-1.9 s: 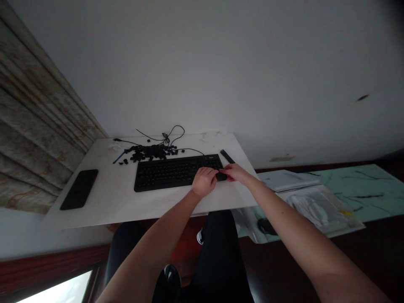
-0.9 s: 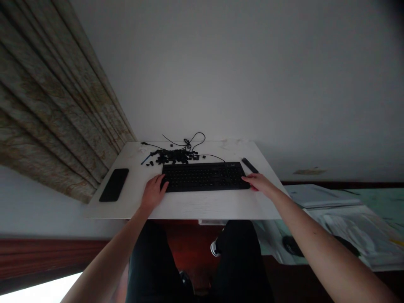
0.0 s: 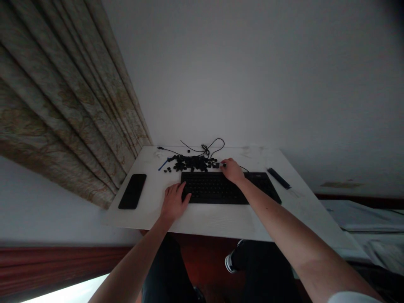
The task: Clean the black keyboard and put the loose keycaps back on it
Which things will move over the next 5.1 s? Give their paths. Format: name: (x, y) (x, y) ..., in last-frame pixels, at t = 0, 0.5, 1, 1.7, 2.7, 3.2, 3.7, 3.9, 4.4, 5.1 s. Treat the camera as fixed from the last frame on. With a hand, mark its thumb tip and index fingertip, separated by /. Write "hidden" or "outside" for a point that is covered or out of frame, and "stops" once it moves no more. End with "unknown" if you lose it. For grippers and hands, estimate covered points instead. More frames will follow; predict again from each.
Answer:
black keycap: hidden hidden hidden (191, 161) (212, 190) (209, 191) (210, 191) (210, 192) (210, 193) (186, 187)
left hand: (188, 194)/(185, 183) (188, 195)/(185, 184) (188, 193)/(185, 184) (187, 193)/(183, 183) (186, 192)/(183, 183) (182, 191)/(183, 183) (182, 191)/(183, 183) (182, 192)/(183, 184) (181, 191)/(183, 184) (180, 187)/(182, 189)
right hand: (221, 167)/(220, 165) (214, 166)/(215, 165) (188, 158)/(185, 157) (193, 163)/(191, 158) (211, 194)/(212, 187) (209, 196)/(210, 189) (209, 196)/(210, 189) (210, 196)/(210, 189) (209, 196)/(209, 190) (184, 189)/(185, 188)

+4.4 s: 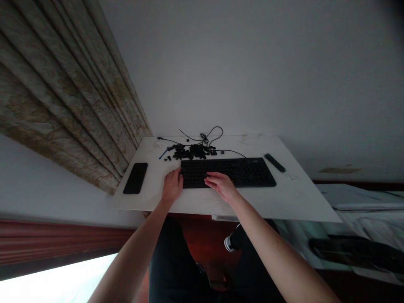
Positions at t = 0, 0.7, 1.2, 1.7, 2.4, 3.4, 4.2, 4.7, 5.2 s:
black keycap: (207, 176) (185, 172) (183, 173) (183, 173) (183, 174) hidden hidden hidden hidden
left hand: (181, 176)/(182, 170) (180, 172)/(181, 174) (180, 173)/(181, 173) (179, 173)/(180, 173) (181, 174)/(180, 171) (182, 173)/(180, 170) (186, 175)/(189, 173) (186, 176)/(190, 173) (178, 156)/(179, 150)
right hand: (206, 179)/(207, 174) (183, 175)/(185, 174) (184, 175)/(184, 174) (184, 175)/(185, 174) (183, 175)/(186, 175) (207, 174)/(206, 175) stops

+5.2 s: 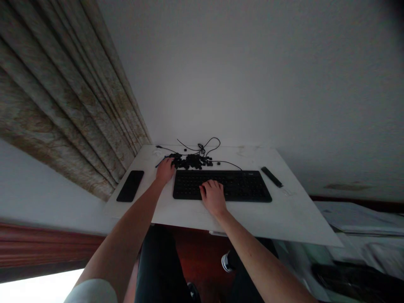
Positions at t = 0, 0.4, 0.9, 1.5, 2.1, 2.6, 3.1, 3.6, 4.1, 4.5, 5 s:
black keycap: hidden (173, 163) (172, 162) (200, 184) (204, 184) (203, 185) (204, 187) (207, 193) (212, 192) (212, 194) (254, 198)
left hand: (173, 166)/(175, 160) (174, 166)/(177, 162) (174, 164)/(174, 155) (198, 183)/(195, 176) (205, 188)/(203, 180) (203, 189)/(202, 182) (203, 190)/(203, 184) (206, 191)/(203, 180) (205, 192)/(203, 180) (205, 193)/(205, 184) (229, 202)/(233, 199)
right hand: (202, 187)/(202, 189) (202, 186)/(202, 188) (202, 186)/(202, 188) (200, 189)/(201, 187) (205, 187)/(204, 185) (204, 188)/(204, 189) (203, 191)/(205, 192) (208, 190)/(209, 191) (212, 190)/(215, 192) (212, 195)/(214, 195) (257, 198)/(253, 198)

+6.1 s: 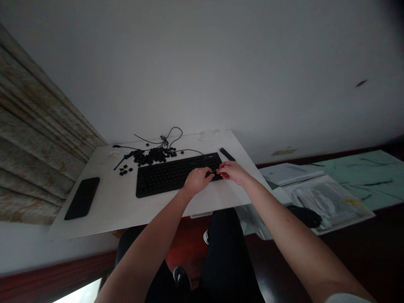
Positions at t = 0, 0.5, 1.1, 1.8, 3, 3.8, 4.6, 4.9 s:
left hand: (212, 175)/(212, 174) (211, 175)/(212, 177) (210, 172)/(212, 174) (210, 173)/(211, 176) (212, 171)/(210, 172) (213, 175)/(211, 173) (206, 166)/(212, 164) (208, 176)/(213, 166)
right hand: (215, 172)/(220, 169) (214, 173)/(217, 171) (217, 171)/(217, 175) (216, 171)/(216, 173) (217, 171)/(217, 174) (218, 174)/(217, 176) (210, 176)/(211, 176) (215, 175)/(216, 171)

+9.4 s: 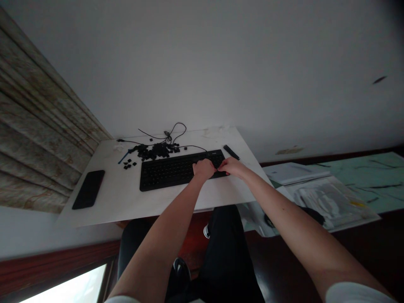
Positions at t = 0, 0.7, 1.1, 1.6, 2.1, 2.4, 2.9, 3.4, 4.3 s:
left hand: (216, 170)/(213, 169) (216, 169)/(214, 170) (216, 169)/(215, 170) (216, 170)/(215, 170) (217, 174)/(214, 171) (217, 174)/(214, 171) (217, 174)/(214, 171) (203, 170)/(212, 167) (217, 170)/(214, 170)

